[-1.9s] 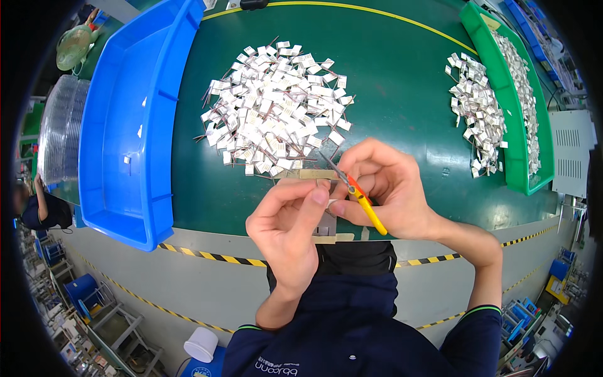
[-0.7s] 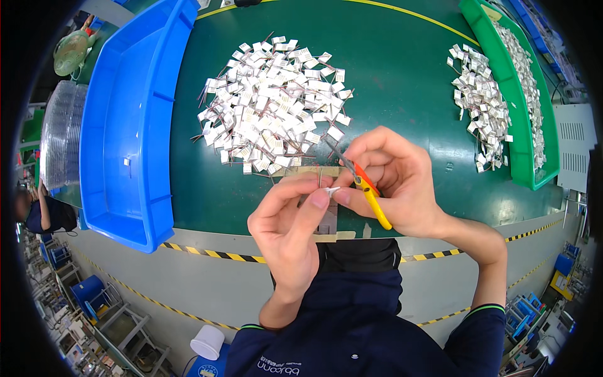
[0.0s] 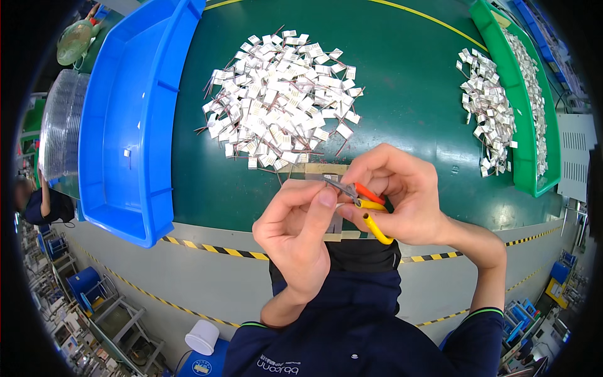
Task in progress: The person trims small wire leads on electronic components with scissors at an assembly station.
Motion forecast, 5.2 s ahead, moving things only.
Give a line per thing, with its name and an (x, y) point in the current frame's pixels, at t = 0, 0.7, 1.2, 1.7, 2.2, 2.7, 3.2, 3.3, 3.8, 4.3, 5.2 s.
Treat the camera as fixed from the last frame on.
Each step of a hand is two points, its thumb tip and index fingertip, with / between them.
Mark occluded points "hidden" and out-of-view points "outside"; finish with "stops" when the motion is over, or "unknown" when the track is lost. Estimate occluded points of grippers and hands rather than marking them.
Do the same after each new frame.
scissors with yellow and orange handles: (364, 199) (379, 214) (377, 215) (374, 213) (390, 167) (424, 90) (433, 117) (426, 116) stops
small white component with wire leads: (339, 206) (333, 229) (332, 232) (329, 230) (329, 230) (316, 215) (334, 245) (355, 249) (405, 258) (401, 244) (401, 242)
left hand: (322, 194)/(325, 191) (326, 212)/(317, 217) (326, 213)/(318, 218) (322, 211)/(316, 217) (323, 212)/(318, 217) (304, 204)/(300, 190) (327, 233)/(320, 224) (347, 239)/(341, 232) (406, 259)/(403, 255) (388, 255)/(400, 244) (381, 249)/(404, 237)
right hand: (353, 210)/(347, 179) (376, 226)/(354, 203) (374, 222)/(355, 205) (371, 219)/(352, 202) (381, 170)/(363, 159) (419, 86)/(407, 73) (450, 138)/(453, 115) (449, 183)/(453, 159) (411, 261)/(401, 261) (404, 243)/(399, 248) (403, 244)/(400, 247)

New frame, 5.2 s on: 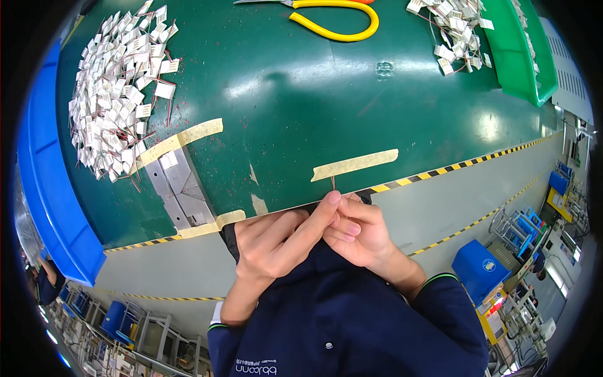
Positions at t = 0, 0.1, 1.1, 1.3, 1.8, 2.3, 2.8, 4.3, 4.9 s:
scissors with yellow and orange handles: (311, 8) (311, 8) (311, 8) (311, 8) (311, 8) (311, 8) (332, 7) (201, 121) (226, 115)
small white component with wire leads: (335, 196) (336, 196) (340, 203) (341, 204) (327, 228) (264, 268) hidden hidden hidden
small white component with wire leads: (169, 160) (169, 160) (169, 160) (169, 160) (169, 160) (169, 160) (169, 160) (197, 164) (199, 149)
left hand: (310, 210)/(330, 192) (312, 211)/(330, 194) (321, 198)/(331, 181) (320, 200)/(332, 181) (320, 237)/(308, 220) (257, 270)/(246, 266) (179, 198)/(158, 194) (180, 182)/(160, 169) (170, 167)/(162, 155)
right hand: (342, 196)/(336, 203) (343, 195)/(337, 204) (346, 194)/(336, 200) (346, 195)/(337, 203) (335, 228)/(329, 227) (314, 210)/(316, 204) (361, 15)/outside (171, 167)/(168, 108) (193, 162)/(181, 83)

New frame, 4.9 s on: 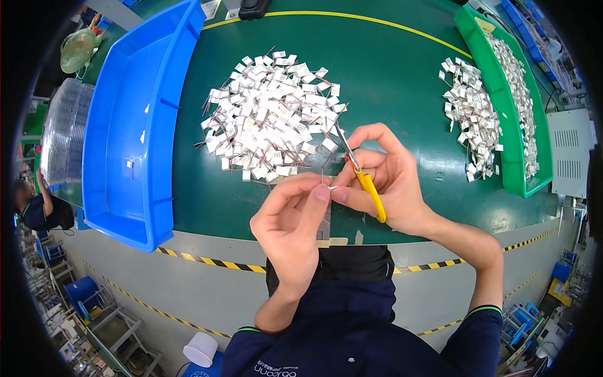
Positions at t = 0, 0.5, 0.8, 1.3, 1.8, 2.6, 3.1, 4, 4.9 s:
scissors with yellow and orange handles: (361, 176) (359, 190) (356, 191) (370, 215) (370, 218) (393, 165) (366, 167) (204, 308) (502, 115)
small white component with wire leads: (333, 188) (332, 202) (331, 207) (324, 233) (323, 234) (286, 229) hidden hidden hidden
left hand: (322, 191)/(318, 182) (322, 195)/(319, 188) (320, 197)/(318, 192) (319, 214)/(312, 214) (319, 215)/(312, 215) (281, 219)/(268, 216) (272, 204)/(265, 211) (263, 202)/(257, 203) (275, 198)/(267, 205)
right hand: (339, 195)/(348, 146) (339, 209)/(346, 157) (340, 214)/(342, 162) (359, 229)/(348, 206) (360, 232)/(346, 215) (372, 168)/(361, 164) (347, 170)/(347, 153) (309, 347)/(328, 161) (502, 111)/(499, 88)

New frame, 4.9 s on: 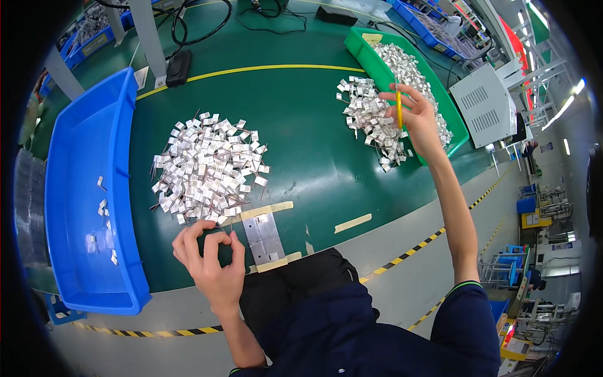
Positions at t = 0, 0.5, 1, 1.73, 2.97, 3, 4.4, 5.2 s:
scissors with yellow and orange handles: (399, 107) (391, 109) (354, 199) (298, 218) (268, 202) (267, 203) (298, 237) (287, 218)
small white component with wire leads: hidden hidden (313, 230) (277, 237) hidden hidden (264, 221) (276, 240)
left hand: (230, 239)/(226, 245) (230, 235)/(225, 243) (292, 255)/(278, 233) (275, 255)/(271, 250) (260, 244)/(255, 250) (261, 245)/(255, 251) (267, 257)/(261, 264) (272, 244)/(268, 241)
right hand: (397, 104)/(390, 87) (382, 105)/(387, 94) (340, 212)/(336, 163) (287, 237)/(277, 196) (267, 212)/(254, 177) (267, 212)/(254, 178) (296, 241)/(295, 240) (281, 240)/(267, 212)

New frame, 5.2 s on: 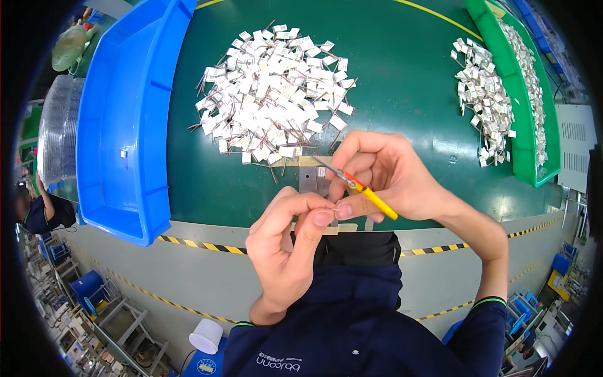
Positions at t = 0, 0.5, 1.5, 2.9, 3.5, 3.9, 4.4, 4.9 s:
scissors with yellow and orange handles: (358, 187) (353, 180) (368, 169) (383, 205) (381, 209) (380, 209) (371, 187) (368, 180)
small white component with wire leads: (335, 209) (330, 196) (335, 179) (334, 232) (334, 236) (334, 235) (332, 231) (338, 197)
left hand: (329, 213)/(324, 206) (322, 207)/(316, 199) (323, 188)/(318, 179) (324, 209)/(319, 215) (327, 214)/(321, 217) (328, 213)/(320, 217) (325, 209)/(317, 216) (331, 201)/(324, 187)
right hand: (342, 212)/(335, 170) (342, 195)/(333, 165) (346, 187)/(348, 149) (377, 220)/(362, 197) (377, 220)/(360, 205) (371, 220)/(360, 207) (360, 211)/(351, 171) (349, 208)/(347, 162)

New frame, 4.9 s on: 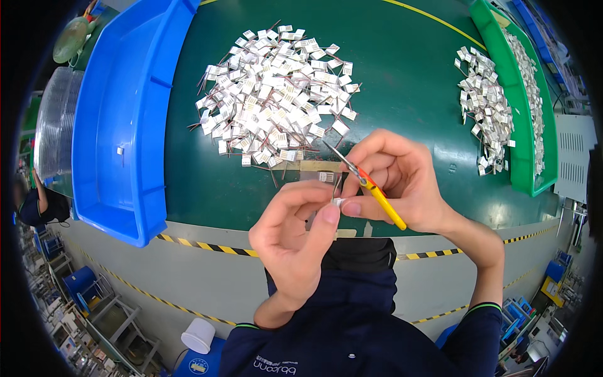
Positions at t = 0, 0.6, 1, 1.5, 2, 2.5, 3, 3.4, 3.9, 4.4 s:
scissors with yellow and orange handles: (369, 186) (373, 179) (370, 193) (366, 200) (381, 218) (379, 218) (378, 218) (383, 190) (373, 177) (361, 170)
small white component with wire leads: (338, 202) (337, 194) (339, 206) (337, 223) (333, 239) (334, 241) (332, 241) (304, 200) hidden hidden
small white component with wire leads: (326, 177) (326, 177) (326, 177) (326, 177) (326, 177) (326, 177) (326, 177) (326, 177) (326, 177) (338, 186)
left hand: (331, 206)/(325, 191) (330, 198)/(323, 187) (328, 201)/(326, 195) (330, 204)/(323, 204) (329, 217)/(323, 219) (330, 219)/(322, 220) (328, 219)/(321, 220) (294, 193)/(275, 185) (307, 204)/(303, 195) (304, 209)/(301, 203)
right hand: (349, 213)/(349, 167) (350, 200)/(352, 157) (349, 217)/(355, 172) (351, 223)/(346, 181) (369, 230)/(360, 210) (370, 232)/(359, 214) (373, 230)/(361, 215) (378, 193)/(363, 182) (361, 184)/(357, 168) (347, 183)/(344, 154)

